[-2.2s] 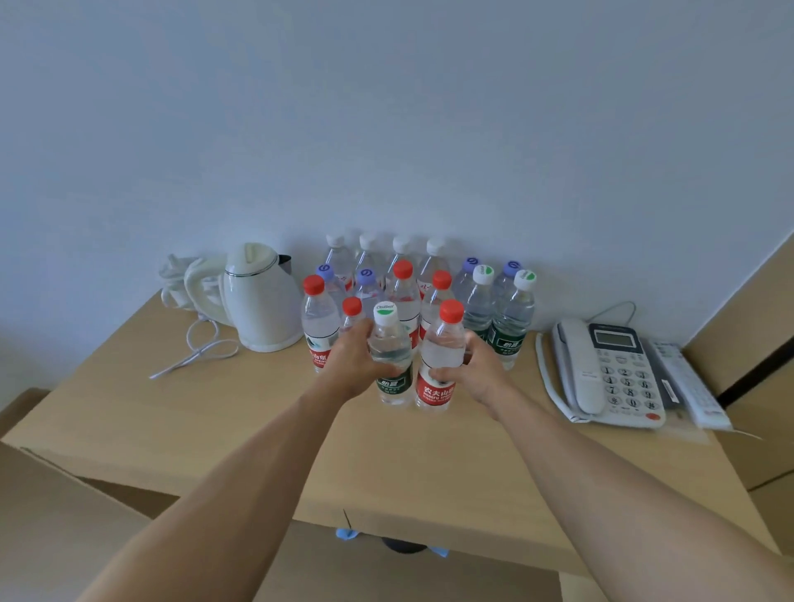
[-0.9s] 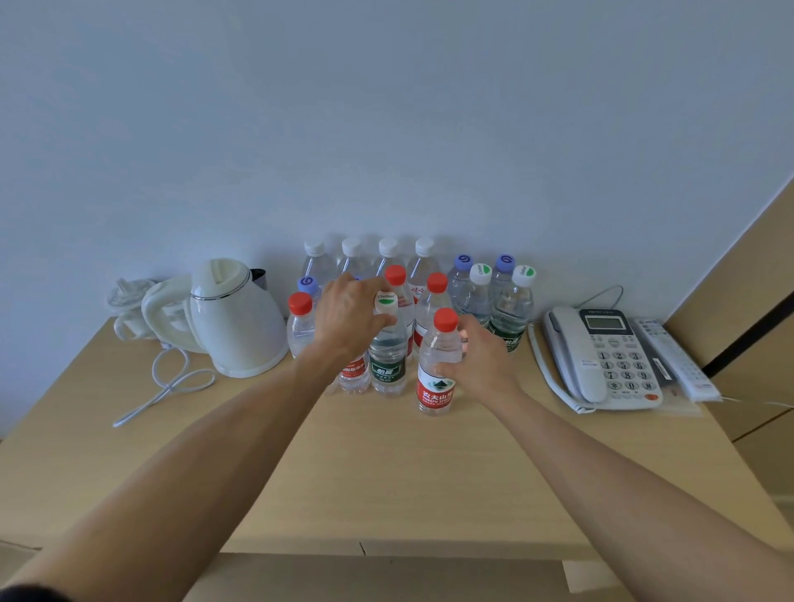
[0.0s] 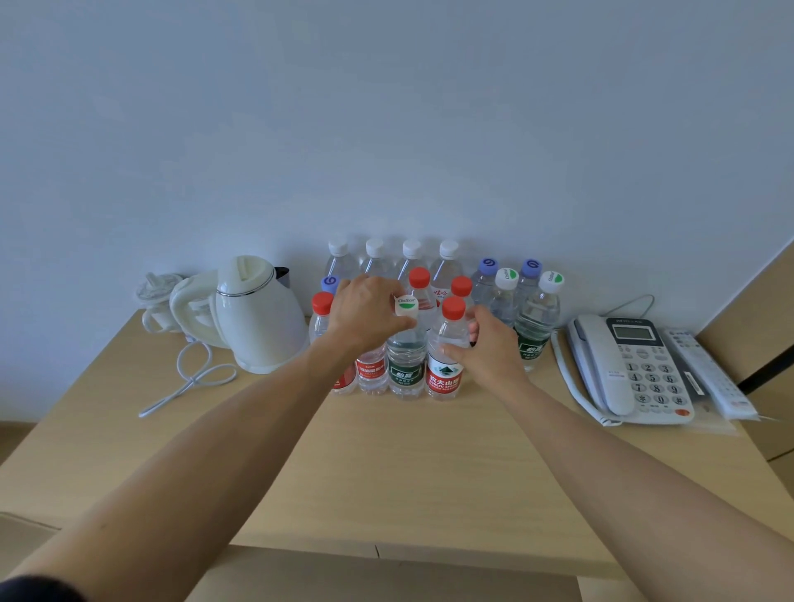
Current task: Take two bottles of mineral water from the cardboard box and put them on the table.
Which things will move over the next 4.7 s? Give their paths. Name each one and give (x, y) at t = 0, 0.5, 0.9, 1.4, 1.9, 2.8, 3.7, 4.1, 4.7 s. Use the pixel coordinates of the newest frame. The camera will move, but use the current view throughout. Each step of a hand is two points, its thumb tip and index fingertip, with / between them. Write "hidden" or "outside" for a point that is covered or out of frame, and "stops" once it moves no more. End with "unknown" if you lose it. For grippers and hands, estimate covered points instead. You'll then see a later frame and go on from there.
left hand: (413, 318)/(403, 301) (417, 318)/(401, 302) (415, 316)/(400, 304) (407, 267)/(390, 270) (458, 236)/(449, 220) outside unknown
right hand: (439, 349)/(459, 323) (441, 350)/(458, 323) (443, 349)/(459, 321) (455, 323)/(457, 297) (488, 267)/(506, 247) outside unknown

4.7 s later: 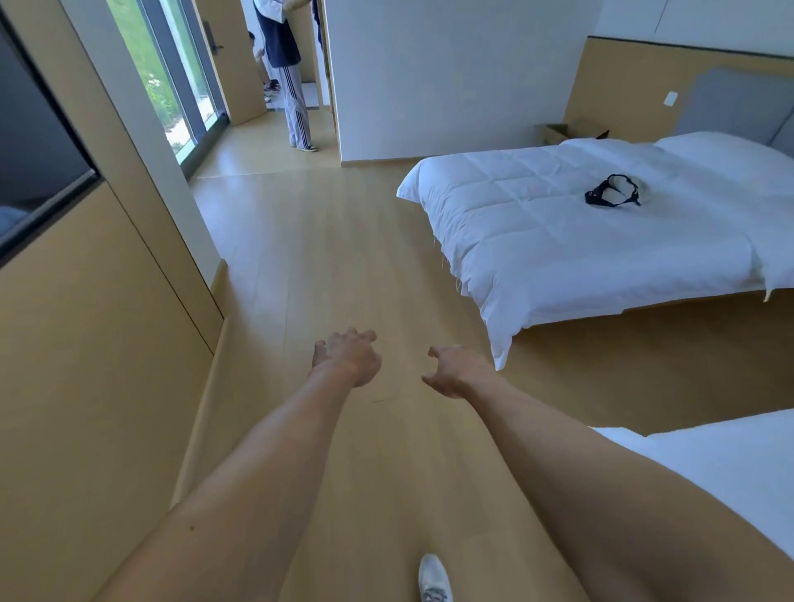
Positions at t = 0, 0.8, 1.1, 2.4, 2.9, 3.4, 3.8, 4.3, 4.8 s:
left hand: (375, 351)/(371, 335) (356, 225)/(352, 223) (334, 188)/(332, 190) (334, 130)/(331, 132) (333, 111)/(333, 113) (341, 103)/(342, 104) (354, 93)/(354, 95) (383, 92)/(384, 94) (405, 83)/(407, 86)
right hand: (423, 372)/(429, 347) (382, 233)/(388, 226) (360, 194)/(368, 192) (350, 135)/(355, 136) (347, 112)/(354, 114) (356, 107)/(360, 111) (365, 97)/(370, 100) (390, 94)/(395, 96) (408, 87)/(415, 89)

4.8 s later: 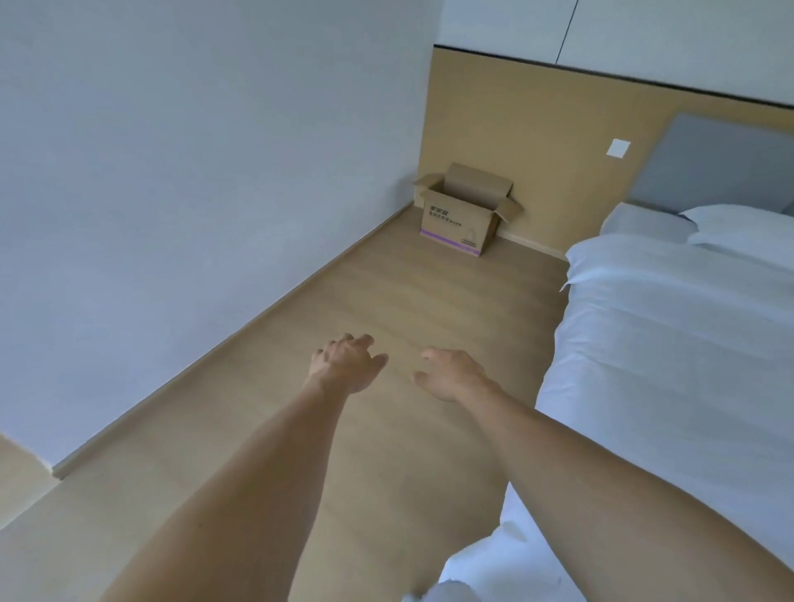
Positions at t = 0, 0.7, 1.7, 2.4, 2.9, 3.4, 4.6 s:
left hand: (383, 353)/(369, 342) (404, 235)/(394, 227) (431, 167)/(427, 165) (447, 142)/(447, 141) (461, 143)/(461, 143) (464, 142)/(461, 144) (450, 184)/(447, 182)
right hand: (412, 371)/(423, 355) (424, 254)/(432, 252) (451, 180)/(458, 182) (467, 150)/(470, 155) (481, 146)/(487, 151) (479, 146)/(485, 151) (464, 185)/(467, 188)

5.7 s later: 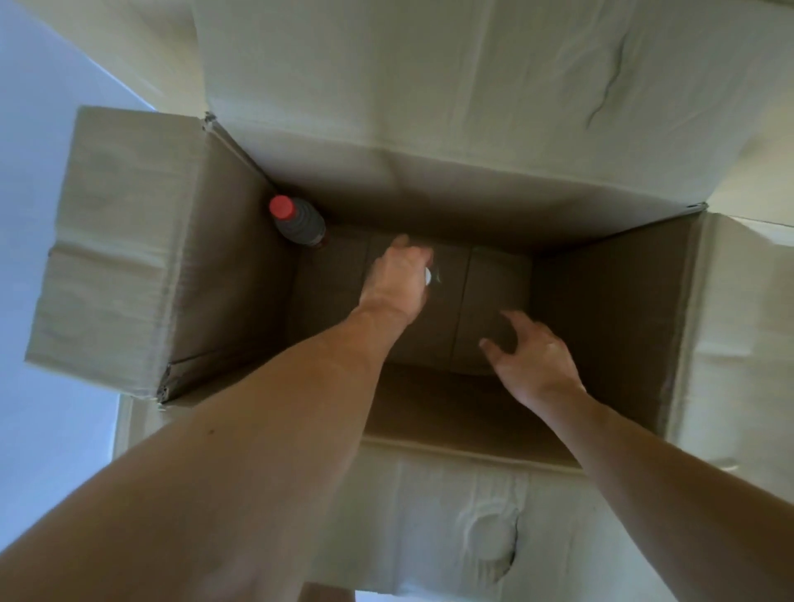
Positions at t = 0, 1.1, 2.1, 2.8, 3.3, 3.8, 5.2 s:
red-capped water bottle with red label: (298, 220) (304, 226) (328, 240) (451, 229) hidden hidden hidden
white-capped water bottle with red and white label: (428, 276) (439, 275) (452, 282) (612, 272) hidden hidden hidden
left hand: (420, 287)/(427, 264) (342, 246)/(289, 242) (350, 250)/(323, 237) (450, 227)/(452, 224) unknown
right hand: (480, 335)/(504, 302) (461, 334)/(488, 297) (437, 306)/(454, 274) (582, 285)/(550, 245) unknown

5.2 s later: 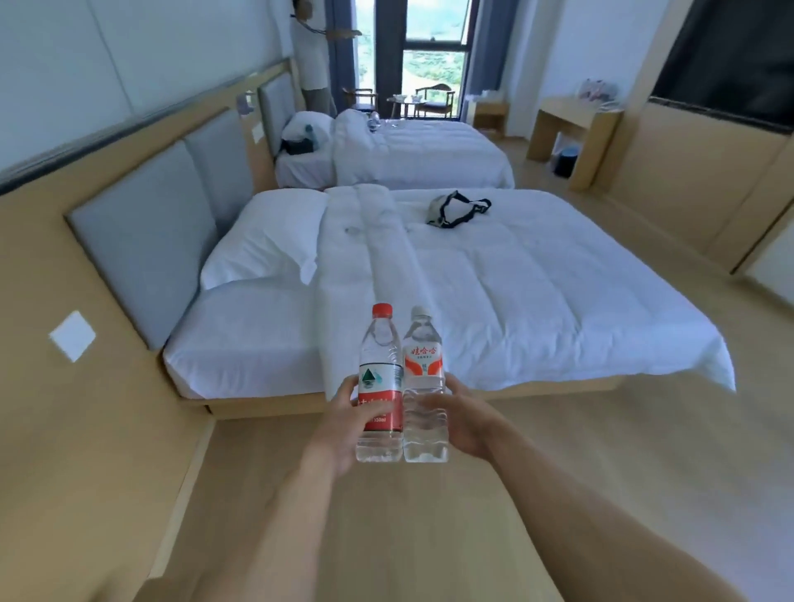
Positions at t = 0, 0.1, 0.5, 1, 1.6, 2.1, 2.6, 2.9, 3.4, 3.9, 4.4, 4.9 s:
red-capped water bottle with red label: (380, 385) (439, 380) (676, 392) outside outside outside outside outside outside outside outside (732, 163)
white-capped water bottle with red and white label: (424, 386) (483, 385) (729, 412) outside outside outside outside outside outside outside outside (750, 160)
left hand: (394, 408)/(377, 380) (454, 404)/(434, 375) (705, 424)/(660, 385) outside outside outside outside outside outside outside outside/(790, 182) (737, 156)/(727, 162)
right hand: (412, 408)/(414, 384) (474, 406)/(469, 381) (717, 427)/(697, 401) outside outside outside outside outside outside outside outside (750, 158)/(742, 161)

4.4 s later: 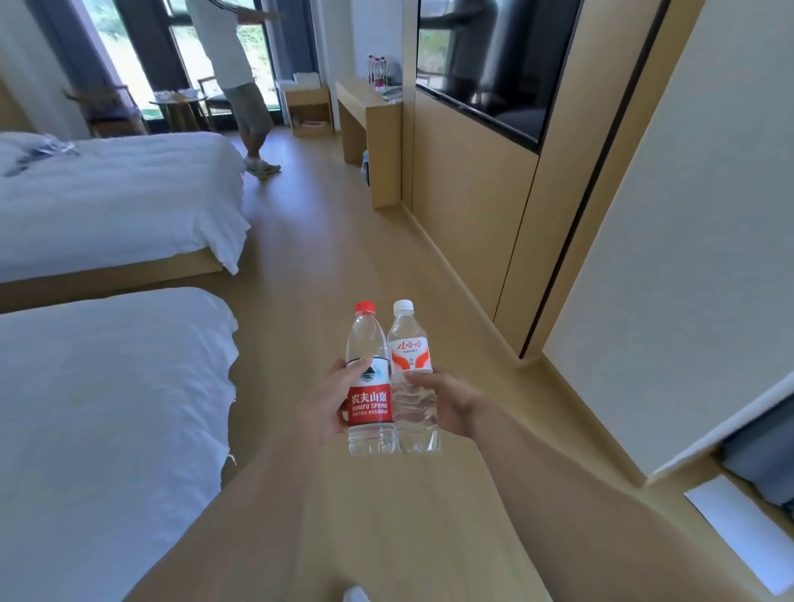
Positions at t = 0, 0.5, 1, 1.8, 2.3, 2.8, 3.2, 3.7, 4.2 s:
red-capped water bottle with red label: (368, 380) (332, 270) (318, 217) (307, 166) (293, 146) (287, 135) (286, 117) (287, 112) (285, 104)
white-capped water bottle with red and white label: (412, 377) (360, 264) (339, 210) (324, 159) (307, 139) (300, 130) (299, 115) (298, 109) (294, 101)
left hand: (374, 363)/(369, 366) (335, 256)/(334, 264) (320, 205)/(319, 215) (308, 156)/(308, 166) (294, 136)/(295, 146) (288, 126)/(289, 135) (291, 115)/(287, 118) (288, 105)/(288, 113) (285, 97)/(286, 105)
right hand: (403, 383)/(397, 377) (352, 264)/(354, 265) (333, 211)/(332, 212) (319, 157)/(316, 162) (302, 137)/(303, 140) (295, 127)/(296, 133) (294, 113)/(293, 118) (293, 105)/(293, 112) (290, 96)/(291, 103)

